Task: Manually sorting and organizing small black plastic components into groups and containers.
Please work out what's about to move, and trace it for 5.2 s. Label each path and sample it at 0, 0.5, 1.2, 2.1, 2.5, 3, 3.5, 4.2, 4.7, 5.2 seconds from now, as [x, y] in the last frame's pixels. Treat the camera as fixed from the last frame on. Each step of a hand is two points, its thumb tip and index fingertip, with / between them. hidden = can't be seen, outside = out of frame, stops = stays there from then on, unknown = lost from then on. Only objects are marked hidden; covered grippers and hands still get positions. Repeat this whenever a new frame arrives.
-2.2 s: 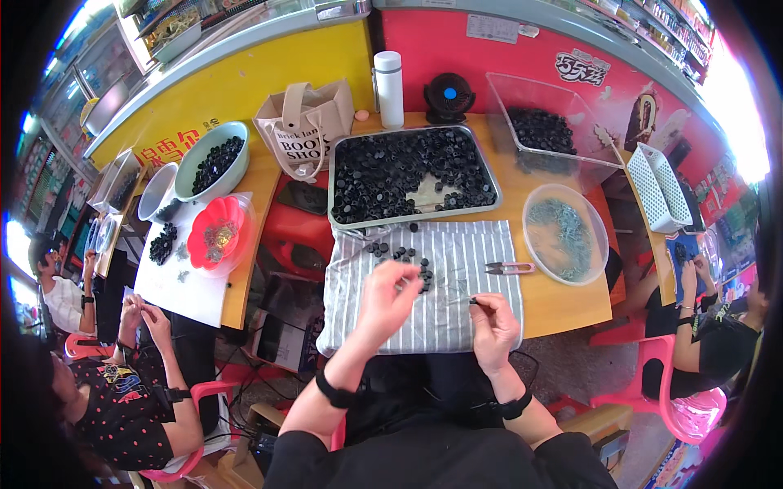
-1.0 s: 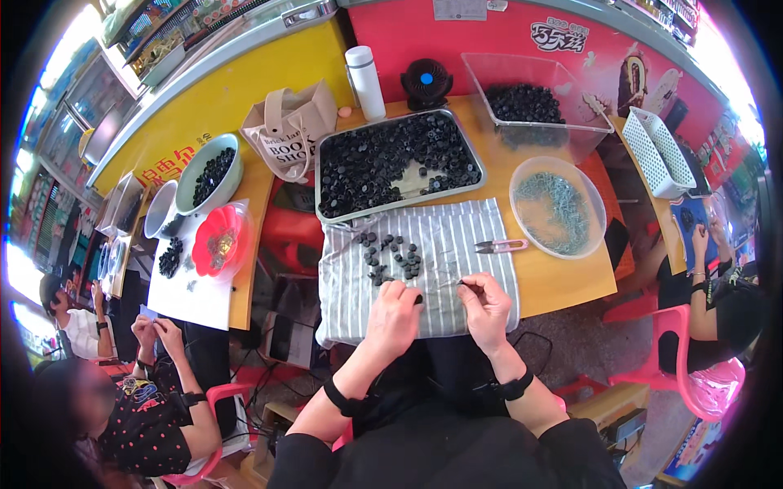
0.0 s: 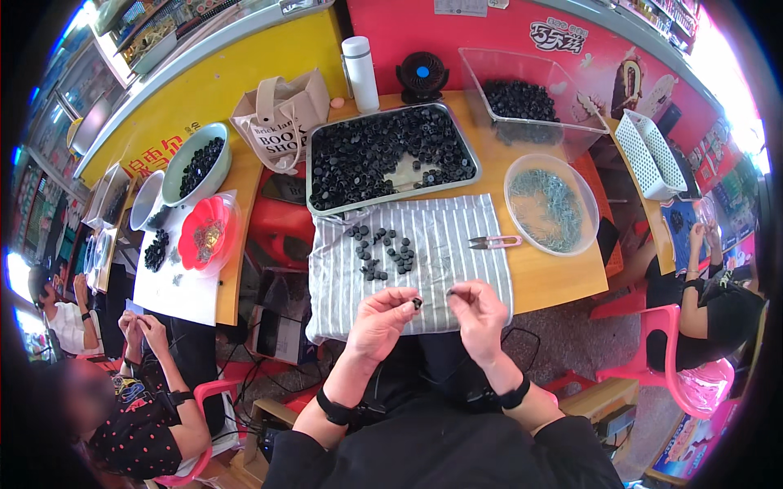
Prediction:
small black plastic insert with wire spring: [451, 292] [430, 312] hidden hidden hidden hidden hidden hidden hidden hidden
round black plastic cap: [417, 302] [422, 304] [424, 308] [421, 315] [422, 320] [425, 323] [421, 320] [425, 314] [457, 304] hidden
left hand: [413, 310]/[416, 298] [407, 306]/[416, 294] [410, 311]/[419, 298] [410, 316]/[419, 307] [415, 322]/[424, 314] [419, 326]/[427, 316] [414, 323]/[424, 316] [414, 313]/[420, 301] [407, 298]/[412, 284] [380, 285]/[383, 278]
right hand: [450, 298]/[454, 289] [428, 316]/[434, 309] [423, 317]/[435, 315] [422, 325]/[426, 321] [422, 330]/[426, 327] [419, 335]/[434, 322] [418, 328]/[433, 321] [420, 320]/[427, 312] [449, 312]/[456, 300] [472, 115]/[472, 101]

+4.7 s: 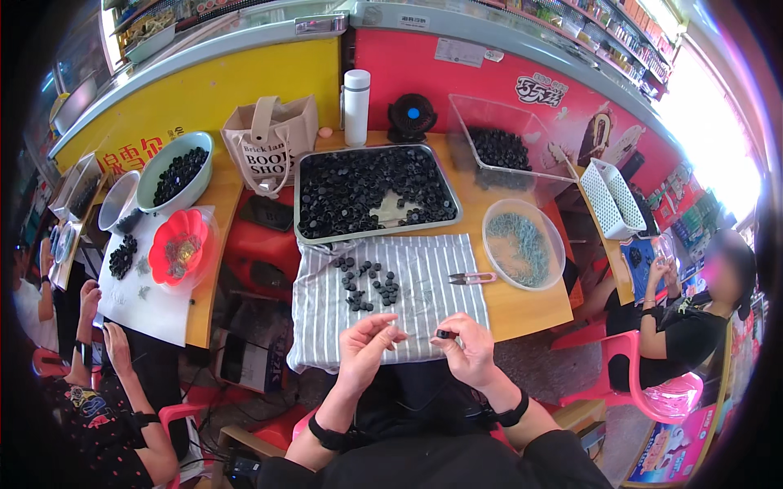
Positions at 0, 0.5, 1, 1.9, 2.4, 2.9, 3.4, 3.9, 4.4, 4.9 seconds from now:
handful of black plastic parts: hidden hidden hidden hidden hidden hidden hidden [334, 227] [369, 292] [385, 293]
left hand: [393, 329]/[397, 316] [362, 316]/[367, 310] [366, 326]/[372, 310] [364, 325]/[371, 311] [366, 325]/[371, 312] [366, 325]/[372, 314] [363, 324]/[370, 311] [365, 323]/[368, 308] stops
right hand: [433, 342]/[441, 331] [463, 163]/[464, 150] [308, 240]/[305, 228] [320, 248]/[329, 233] [314, 253]/[319, 236] [308, 256]/[322, 238] [312, 238]/[328, 236] [329, 222]/[340, 222] [368, 283]/[370, 282] [411, 292]/[406, 285]

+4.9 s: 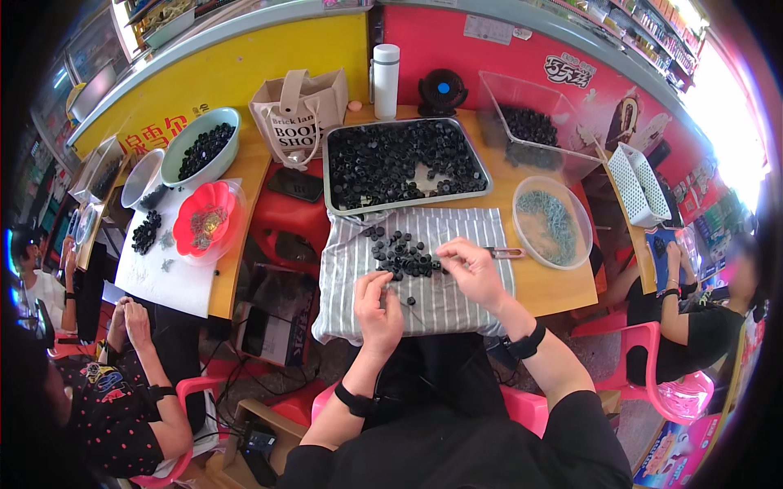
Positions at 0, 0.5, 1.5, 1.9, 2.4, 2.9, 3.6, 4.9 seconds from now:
round black plastic cap: hidden hidden [436, 263] [446, 275] [454, 285] [463, 296] stops
small black plastic insert with wire spring: hidden hidden hidden hidden [439, 274] [439, 314] [430, 303] [441, 314]
left hand: [389, 293]/[390, 277] [388, 293]/[391, 279] [387, 292]/[391, 280] [392, 294]/[393, 281] [390, 294]/[392, 282] [432, 311]/[441, 301] [421, 302]/[429, 291] [441, 321]/[443, 297]
right hand: [440, 264]/[435, 257] [444, 286]/[448, 280] [446, 266]/[441, 263] [461, 279]/[459, 270] [455, 281]/[445, 277] [443, 319]/[442, 314] [452, 282]/[452, 277] [450, 312]/[452, 308]

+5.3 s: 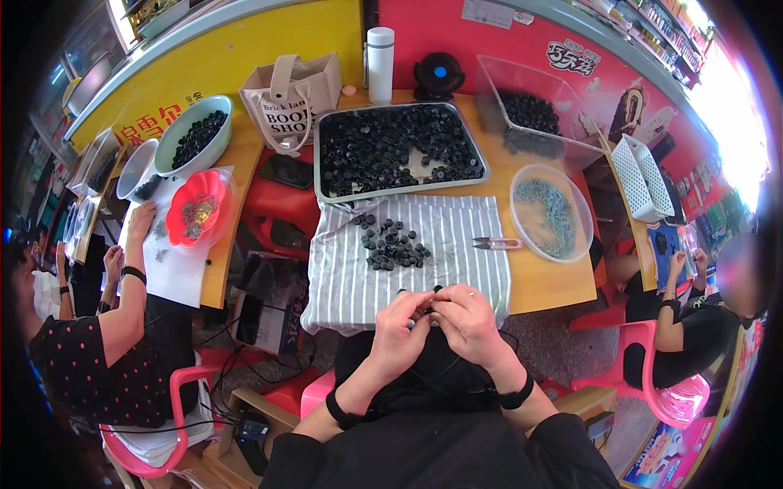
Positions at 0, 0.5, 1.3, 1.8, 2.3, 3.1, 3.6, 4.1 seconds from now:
round black plastic cap: [438, 289] [438, 289] [438, 289] [438, 288] [441, 294] [447, 305] stops
small black plastic insert with wire spring: [429, 309] [441, 300] [474, 284] [468, 285] [469, 284] [452, 309] hidden hidden
left hand: [428, 315]/[432, 295] [438, 311]/[437, 289] [414, 289]/[412, 280] [429, 300]/[432, 282] [425, 309]/[440, 293] stops
right hand: [437, 315]/[436, 306] [446, 307]/[448, 291] [478, 288]/[479, 279] [473, 287]/[473, 280] [473, 287]/[473, 279] [451, 314]/[454, 303] stops

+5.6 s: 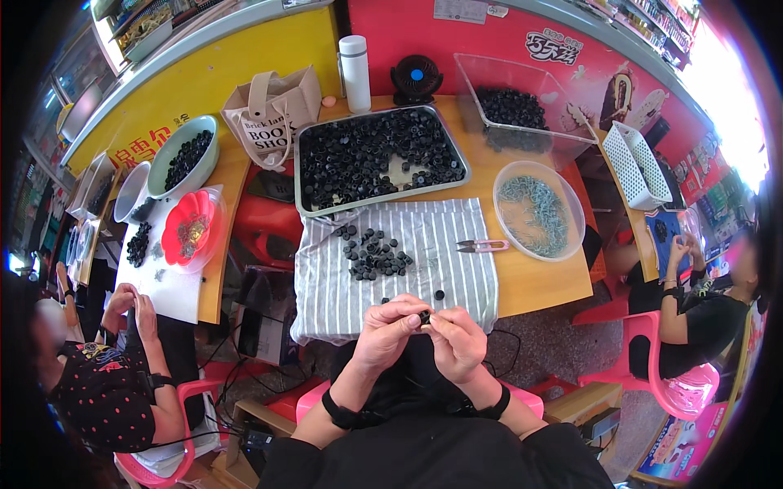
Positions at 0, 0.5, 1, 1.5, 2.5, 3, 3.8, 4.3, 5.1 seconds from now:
round black plastic cap: [425, 317] [427, 316] [429, 315] [444, 299] hidden hidden hidden hidden hidden
small black plastic insert: [384, 301] [384, 301] [384, 301] [390, 298] [399, 294] [396, 294] [377, 296] stops
round black plastic cap: hidden hidden hidden hidden [412, 264] [437, 298] [395, 295] stops
left hand: [415, 319]/[423, 307] [417, 320]/[426, 309] [417, 315]/[426, 309] [414, 313]/[417, 289] [401, 303]/[397, 292] [400, 302]/[396, 289] [368, 300]/[376, 287] stops
right hand: [425, 325]/[432, 319] [422, 325]/[434, 315] [425, 319]/[434, 314] [444, 306]/[445, 293] [417, 266]/[419, 258] [441, 310]/[446, 305] [419, 286]/[417, 286] [427, 285]/[422, 281] [416, 297]/[410, 294]

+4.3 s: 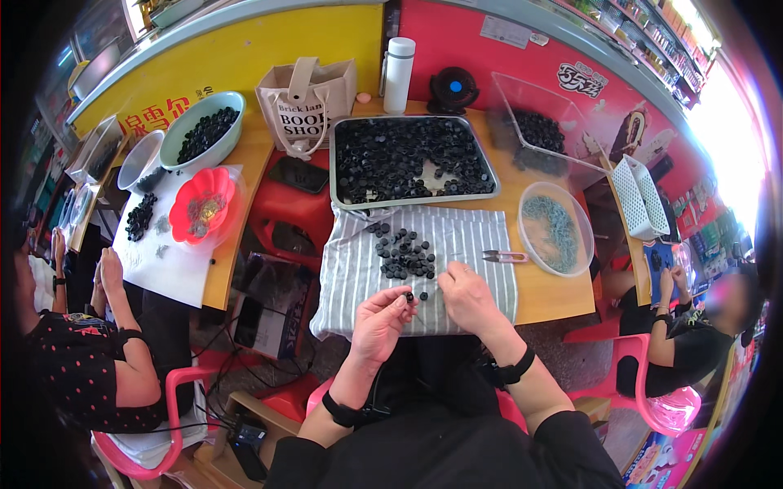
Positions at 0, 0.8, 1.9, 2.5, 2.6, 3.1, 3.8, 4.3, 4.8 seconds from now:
small black plastic insert: [409, 296] [408, 297] [408, 298] [410, 297] [409, 297] [408, 299] [480, 294] [461, 315] [452, 320]
round black plastic cap: [423, 296] [423, 296] [423, 296] [423, 296] [423, 296] [425, 299] [426, 304] [439, 311] [439, 317]
right hand: [449, 289]/[445, 285] [440, 300]/[436, 297] [435, 295]/[434, 292] [432, 294]/[431, 292] [431, 298]/[430, 294] [429, 312]/[419, 298] [479, 304]/[483, 291] [457, 323]/[460, 312] [447, 325]/[450, 316]

